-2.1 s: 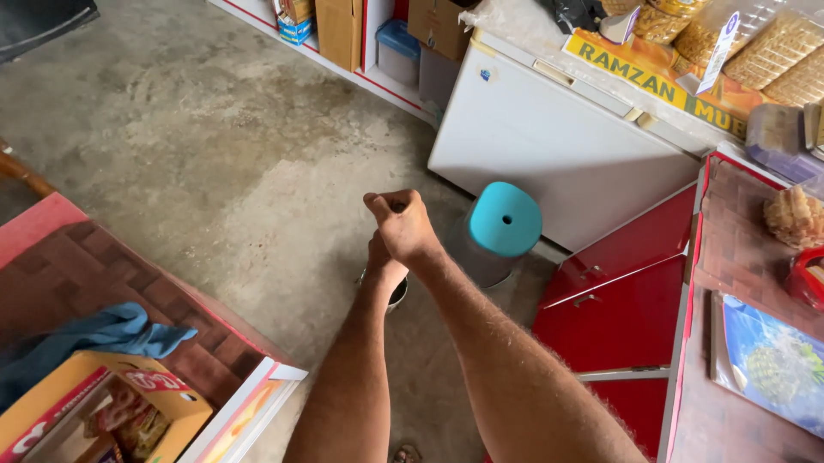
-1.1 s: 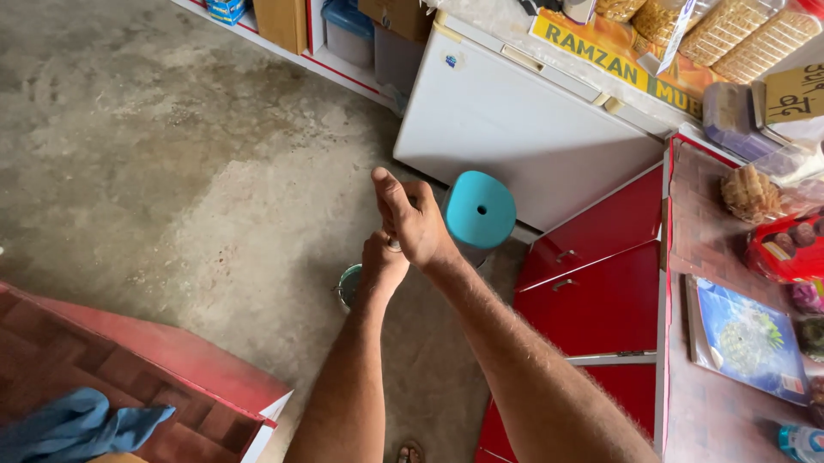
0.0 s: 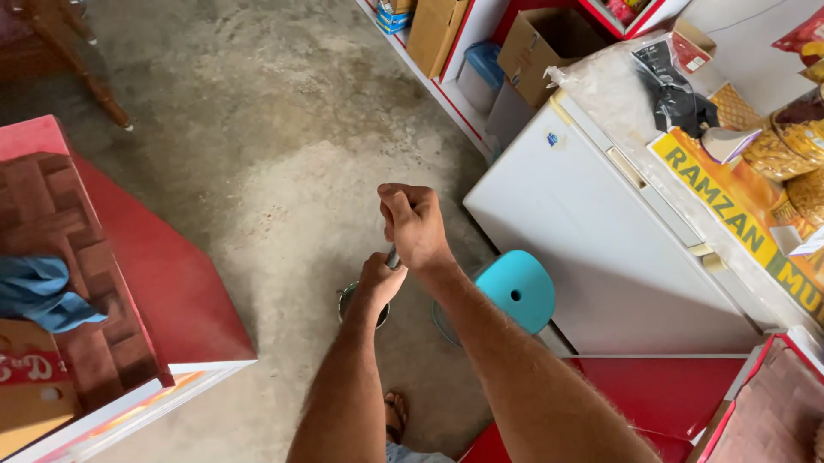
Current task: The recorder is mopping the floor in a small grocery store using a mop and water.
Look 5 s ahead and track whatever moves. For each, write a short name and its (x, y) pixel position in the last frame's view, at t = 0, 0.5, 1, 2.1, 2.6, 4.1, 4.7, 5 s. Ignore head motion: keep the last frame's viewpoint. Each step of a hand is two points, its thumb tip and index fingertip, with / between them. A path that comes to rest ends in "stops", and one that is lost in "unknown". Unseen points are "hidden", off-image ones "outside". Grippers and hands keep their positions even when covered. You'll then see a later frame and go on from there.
mop with grey handle: (393, 257) (379, 261) (348, 285) (203, 394) (153, 431) outside outside outside
small green and white bucket: (360, 305) (360, 305) (360, 305) (292, 405) (282, 411) stops
left hand: (407, 260)/(398, 271) (395, 262)/(385, 280) (369, 272)/(360, 295) (249, 373)/(245, 399) (214, 390)/(211, 405) (221, 411)/(231, 422) (215, 420)/(215, 431) (203, 425)/(210, 434)
right hand: (387, 190)/(398, 222) (365, 199)/(381, 230) (314, 225)/(335, 260) (99, 359)/(145, 393) outside/(53, 458) outside outside outside

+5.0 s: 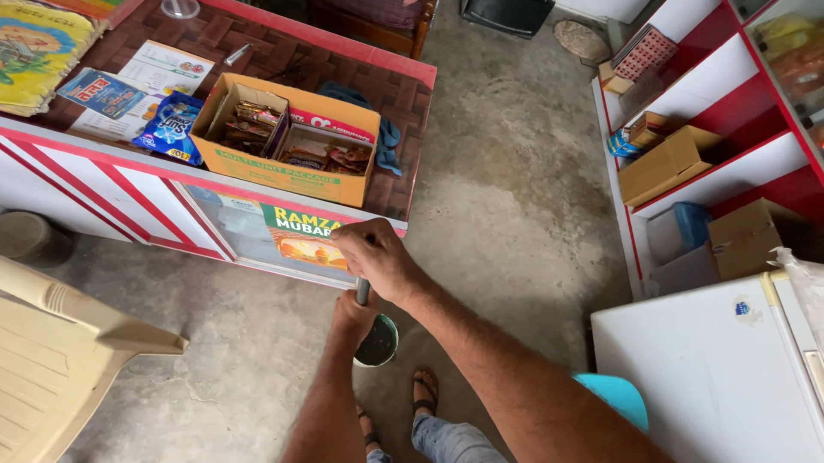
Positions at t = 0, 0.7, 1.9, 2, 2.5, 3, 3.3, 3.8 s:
mop with grey handle: (362, 291) (358, 289) (379, 290) (382, 291) (390, 294) (391, 295) (393, 294) (382, 292)
left hand: (378, 290)/(367, 302) (369, 287)/(362, 301) (383, 290)/(379, 309) (385, 294)/(380, 308) (396, 297)/(390, 303) (394, 296)/(388, 311) (398, 293)/(386, 309) (389, 292)/(380, 302)
right hand: (335, 234)/(363, 261) (331, 229)/(355, 259) (361, 226)/(368, 251) (364, 226)/(377, 252) (376, 232)/(385, 259) (379, 237)/(392, 265) (391, 235)/(402, 265) (375, 234)/(387, 261)

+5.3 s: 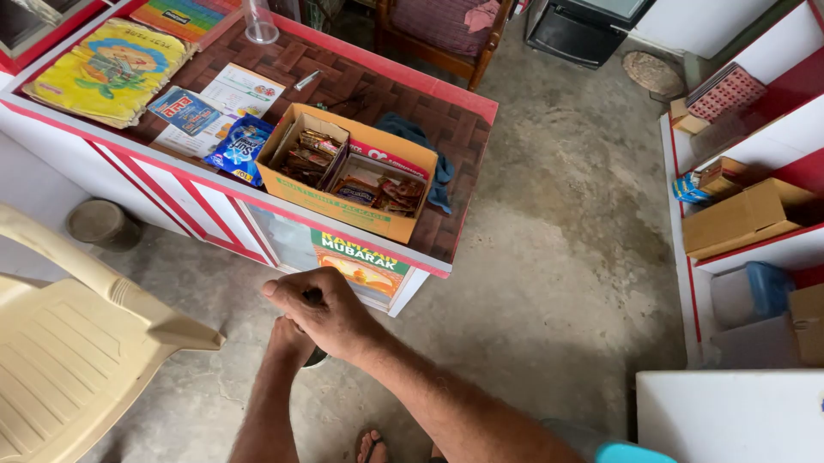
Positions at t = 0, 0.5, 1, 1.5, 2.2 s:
mop with grey handle: (304, 322) (296, 317) (328, 352) (433, 371) (419, 375)
small green and white bucket: (310, 352) (310, 372) (352, 418) outside outside
left hand: (323, 315)/(314, 306) (317, 303)/(312, 302) (336, 312)/(323, 331) (392, 315)/(375, 327) (398, 323)/(384, 331)
right hand: (268, 288)/(295, 314) (235, 257)/(271, 304) (321, 336)/(376, 373) (617, 411)/(613, 440) (493, 379)/(511, 422)

